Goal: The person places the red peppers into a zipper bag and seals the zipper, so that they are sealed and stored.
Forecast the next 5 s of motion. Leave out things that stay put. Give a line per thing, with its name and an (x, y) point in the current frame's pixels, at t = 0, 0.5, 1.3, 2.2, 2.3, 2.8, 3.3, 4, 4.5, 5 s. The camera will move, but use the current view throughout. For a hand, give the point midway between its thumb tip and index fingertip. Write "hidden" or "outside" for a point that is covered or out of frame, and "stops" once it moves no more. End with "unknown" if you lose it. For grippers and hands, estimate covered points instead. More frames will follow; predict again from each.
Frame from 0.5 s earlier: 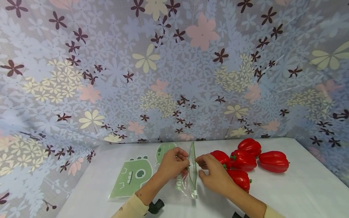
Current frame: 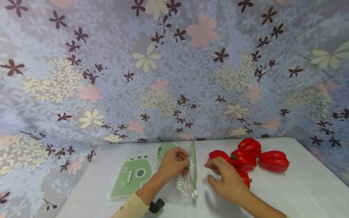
red bell pepper: (238, 180) (238, 180) (238, 180) (237, 182) (237, 181) (232, 179) (225, 174) (206, 169) (199, 169) (193, 168)
right hand: (209, 171) (228, 175) (235, 177) (238, 182) (237, 182) (233, 178) (226, 173) (208, 167) (202, 167) (196, 166)

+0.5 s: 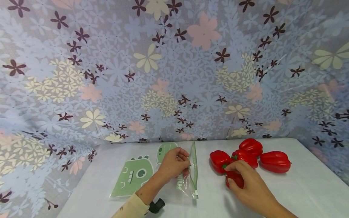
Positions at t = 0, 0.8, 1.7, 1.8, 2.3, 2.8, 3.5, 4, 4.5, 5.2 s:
red bell pepper: (238, 181) (238, 181) (238, 182) (238, 182) (233, 179) (226, 174) (207, 169) (200, 169) (194, 169) (186, 171)
right hand: (229, 175) (236, 177) (239, 182) (238, 182) (234, 179) (227, 174) (209, 167) (203, 168) (197, 166) (193, 169)

